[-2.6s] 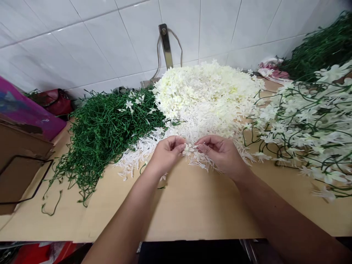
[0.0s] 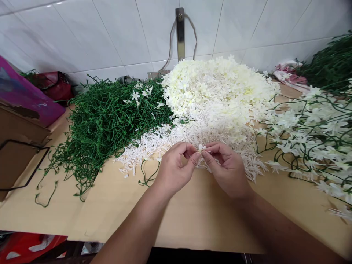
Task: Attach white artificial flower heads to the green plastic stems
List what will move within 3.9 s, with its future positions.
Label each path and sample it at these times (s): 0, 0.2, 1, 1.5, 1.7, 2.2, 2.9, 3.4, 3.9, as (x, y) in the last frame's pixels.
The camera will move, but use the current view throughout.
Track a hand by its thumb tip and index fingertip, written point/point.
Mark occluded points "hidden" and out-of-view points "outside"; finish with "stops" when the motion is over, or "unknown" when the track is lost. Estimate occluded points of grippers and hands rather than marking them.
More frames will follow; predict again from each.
white artificial flower head: (201, 148) (200, 148) (202, 153) (198, 161) (196, 164) (196, 167) (167, 176) stops
green plastic stem with white blossoms: (149, 175) (149, 175) (149, 175) (149, 175) (149, 175) (153, 176) (160, 176) (159, 178) (153, 172)
left hand: (201, 155)/(199, 155) (199, 154)/(199, 155) (200, 155)/(200, 155) (194, 161)/(195, 163) (176, 174)/(178, 174) (155, 190)/(159, 183) (162, 176)/(162, 178) (161, 176)/(162, 177) (162, 176)/(162, 185)
right hand: (202, 152)/(205, 155) (202, 154)/(204, 156) (204, 155)/(209, 155) (198, 163)/(200, 162) (196, 165)/(199, 165) (194, 170)/(196, 168) (165, 177)/(170, 176) (164, 176)/(170, 175) (163, 180)/(169, 180)

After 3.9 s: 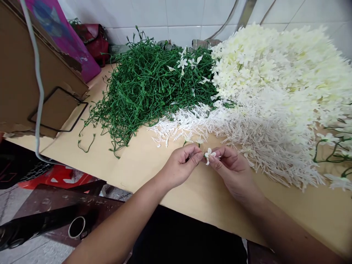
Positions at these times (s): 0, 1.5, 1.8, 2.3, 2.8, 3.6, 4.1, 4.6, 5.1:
white artificial flower head: (209, 155) (204, 160) (211, 158) (209, 161) (209, 155) (242, 159) hidden hidden hidden
green plastic stem with white blossoms: (195, 147) (189, 143) (197, 150) (193, 146) (194, 150) (206, 159) hidden hidden hidden
left hand: (206, 154)/(201, 162) (202, 158)/(199, 165) (206, 156)/(205, 168) (204, 159)/(199, 170) (206, 152)/(203, 167) (180, 143)/(187, 146) (188, 152)/(188, 149) (195, 158)/(194, 156) (199, 161)/(198, 161)
right hand: (208, 158)/(211, 160) (202, 161)/(208, 163) (211, 158)/(213, 160) (203, 163)/(209, 164) (212, 154)/(211, 157) (244, 160)/(244, 157) unknown

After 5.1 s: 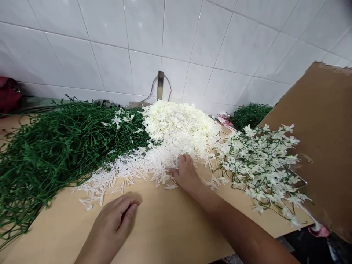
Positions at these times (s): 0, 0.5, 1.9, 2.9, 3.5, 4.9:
white artificial flower head: hidden hidden (142, 198) (143, 200) (146, 201) (163, 183)
left hand: (137, 206)/(138, 206) (135, 205)/(139, 208) (141, 199)/(140, 205) (151, 202)/(146, 201) (149, 200)/(146, 202) (158, 206)/(153, 205)
right hand: (172, 167)/(177, 160) (184, 158)/(182, 158) (148, 202)/(141, 199) (148, 201)/(149, 194) (146, 200)/(149, 199) (208, 190)/(208, 192)

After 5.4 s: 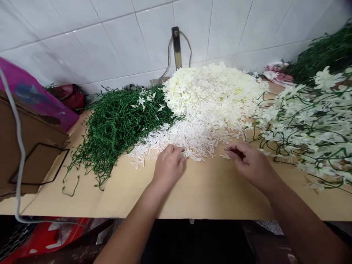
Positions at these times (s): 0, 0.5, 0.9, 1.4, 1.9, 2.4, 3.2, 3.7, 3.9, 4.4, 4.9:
white artificial flower head: (188, 153) (188, 153) (184, 154) (181, 158) (184, 162) (185, 165) (192, 167) (190, 169) stops
white plastic stamen: (228, 150) (218, 154) (209, 155) (192, 160) (191, 161) (189, 162) (200, 166) (197, 168) stops
branched green plastic stem: hidden hidden hidden hidden hidden hidden hidden hidden hidden (111, 107) (92, 57)
left hand: (183, 157)/(184, 152) (179, 156)/(181, 155) (178, 156)/(180, 156) (184, 158)/(180, 157) (188, 162)/(184, 161) (189, 163)/(188, 161) (155, 145)/(157, 143) (132, 135)/(137, 132) (132, 128)/(133, 130) (112, 93)/(114, 95) (40, 10)/(50, 10)
right hand: (230, 153)/(227, 153) (216, 155)/(218, 155) (207, 157)/(210, 157) (194, 161)/(197, 160) (194, 163)/(191, 165) (192, 166)/(190, 167) (194, 167)/(196, 170) (193, 169)/(194, 173) stops

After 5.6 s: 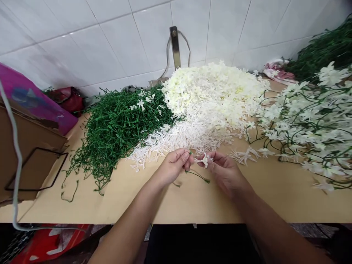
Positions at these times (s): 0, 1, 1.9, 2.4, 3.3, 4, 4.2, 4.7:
white artificial flower head: (205, 160) (201, 165) (198, 168) (199, 162) (198, 164) (199, 161) (198, 162) (201, 162)
white plastic stamen: (211, 159) hidden (203, 166) (203, 162) (202, 163) hidden hidden hidden
branched green plastic stem: (190, 171) (195, 167) (186, 179) (191, 174) (191, 172) stops
left hand: (194, 152)/(193, 163) (198, 164)/(194, 176) (200, 165)/(193, 174) (199, 160)/(196, 168) (198, 163)/(193, 167) (200, 161)/(194, 167) (199, 160)/(196, 167) (198, 162)/(197, 165)
right hand: (205, 161)/(206, 161) (201, 165)/(203, 166) (196, 169)/(202, 170) (198, 163)/(202, 164) (196, 165)/(201, 167) (198, 161)/(201, 163) stops

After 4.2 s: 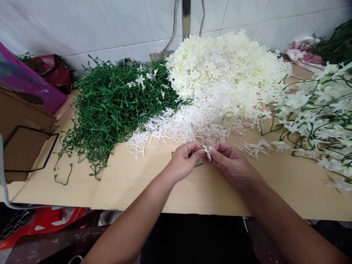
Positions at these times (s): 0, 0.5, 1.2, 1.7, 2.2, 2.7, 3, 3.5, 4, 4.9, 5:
white artificial flower head: (207, 153) (211, 152) (215, 152) (215, 153) (213, 154) (211, 153) (210, 153) (209, 154) (210, 151) (205, 155) (208, 154)
branched green plastic stem: (199, 162) (200, 161) (206, 158) (204, 156) (203, 156) (203, 159) (201, 159) (201, 160) (201, 161) (198, 165) (200, 165)
right hand: (210, 151)/(211, 153) (211, 153)/(213, 152) (219, 152)/(218, 154) (216, 154)/(219, 156) (212, 156)/(216, 157) (212, 153)/(213, 155) (210, 153)/(212, 155) (207, 155)/(212, 156) (210, 153)/(213, 153) (203, 157)/(209, 156) (208, 154)/(210, 154)

